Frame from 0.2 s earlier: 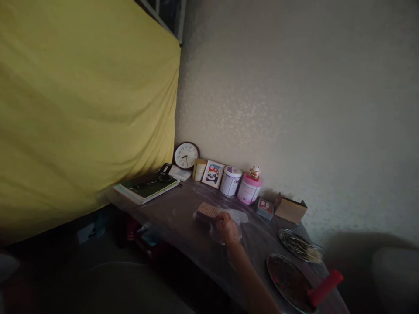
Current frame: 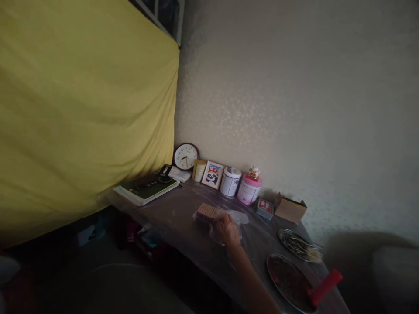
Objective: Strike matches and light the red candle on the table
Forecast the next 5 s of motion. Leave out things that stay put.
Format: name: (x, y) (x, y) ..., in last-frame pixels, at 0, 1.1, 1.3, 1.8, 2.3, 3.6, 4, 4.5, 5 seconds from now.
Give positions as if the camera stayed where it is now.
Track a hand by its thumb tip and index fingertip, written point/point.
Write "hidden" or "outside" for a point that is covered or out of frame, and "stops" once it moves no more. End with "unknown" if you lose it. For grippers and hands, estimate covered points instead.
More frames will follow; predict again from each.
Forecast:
right hand: (217, 220)/(219, 215) outside outside outside outside outside outside outside outside

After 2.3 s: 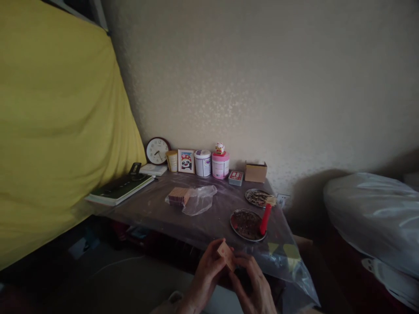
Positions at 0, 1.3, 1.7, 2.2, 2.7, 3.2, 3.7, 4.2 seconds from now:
left hand: (223, 257)/(223, 241) (222, 252)/(226, 243) (222, 253)/(229, 246) (223, 253)/(228, 253) unknown

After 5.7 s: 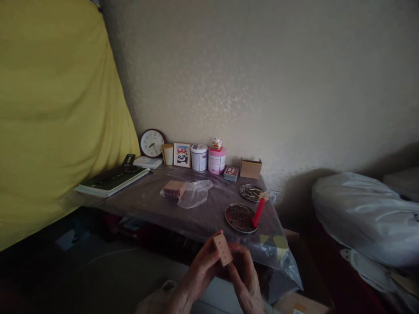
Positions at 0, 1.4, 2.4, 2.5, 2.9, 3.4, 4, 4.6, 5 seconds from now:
left hand: (219, 251)/(223, 232) (216, 243)/(226, 245) (219, 246)/(222, 243) (216, 244)/(221, 243) (217, 244)/(223, 244) (215, 244)/(223, 242) (215, 246)/(223, 242) (217, 249)/(226, 245) (216, 251)/(225, 242)
right hand: (229, 262)/(230, 251) (235, 250)/(232, 250) (223, 266)/(224, 243) (224, 265)/(226, 243) (227, 264)/(225, 245) (227, 261)/(225, 242) (229, 259)/(226, 239) stops

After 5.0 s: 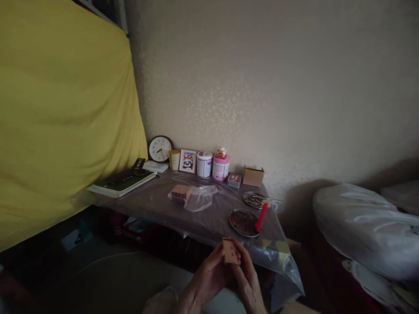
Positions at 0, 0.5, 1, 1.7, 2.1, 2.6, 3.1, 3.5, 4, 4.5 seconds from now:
small brown matchbox: (230, 251) (231, 265) (231, 267) (226, 275) (226, 275) (226, 280) (226, 279) (225, 283) (226, 290) (228, 293)
left hand: (223, 250)/(231, 242) (225, 256)/(236, 252) (225, 257)/(237, 257) (223, 264)/(234, 265) (223, 264)/(234, 265) (223, 268)/(235, 266) (222, 269)/(234, 267) (222, 272)/(235, 270) (224, 277)/(239, 278) (228, 281)/(238, 276)
right hand: (233, 259)/(233, 240) (243, 253)/(240, 256) (241, 255)/(237, 257) (238, 268)/(229, 265) (237, 269)/(229, 267) (238, 273)/(236, 280) (237, 273)/(235, 279) (237, 278)/(232, 279) (236, 285)/(238, 288) (237, 285)/(240, 291)

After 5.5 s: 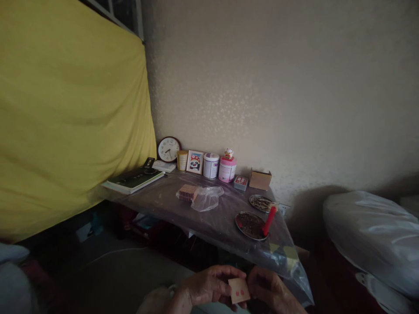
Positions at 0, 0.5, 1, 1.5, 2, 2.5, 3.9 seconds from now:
small brown matchbox: (239, 290) (240, 290) (239, 288) (236, 273) (236, 272) (237, 271) (239, 261)
wooden matchstick: hidden hidden (250, 285) (255, 263) (259, 256) (256, 252) (255, 245)
left hand: (232, 292)/(244, 277) (233, 298)/(244, 277) (231, 296)/(243, 277) (230, 278)/(237, 264) (228, 275)/(237, 262) (231, 279)/(238, 262) (234, 266)/(240, 254)

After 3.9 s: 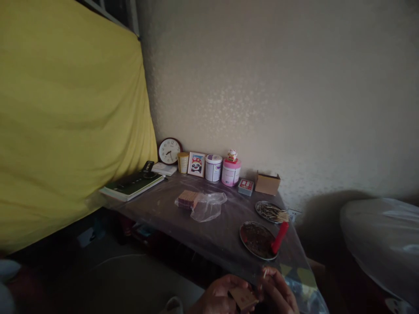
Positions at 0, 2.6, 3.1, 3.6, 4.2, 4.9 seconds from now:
small brown matchbox: (244, 298) (248, 286) (251, 287) (254, 288) (255, 287) (243, 284)
wooden matchstick: (264, 274) hidden (262, 292) (262, 290) (264, 290) (283, 280)
left hand: (237, 306)/(245, 286) (246, 295)/(248, 280) (247, 291)/(252, 283) (252, 291)/(256, 285) (249, 288)/(254, 284) (238, 282)/(241, 278)

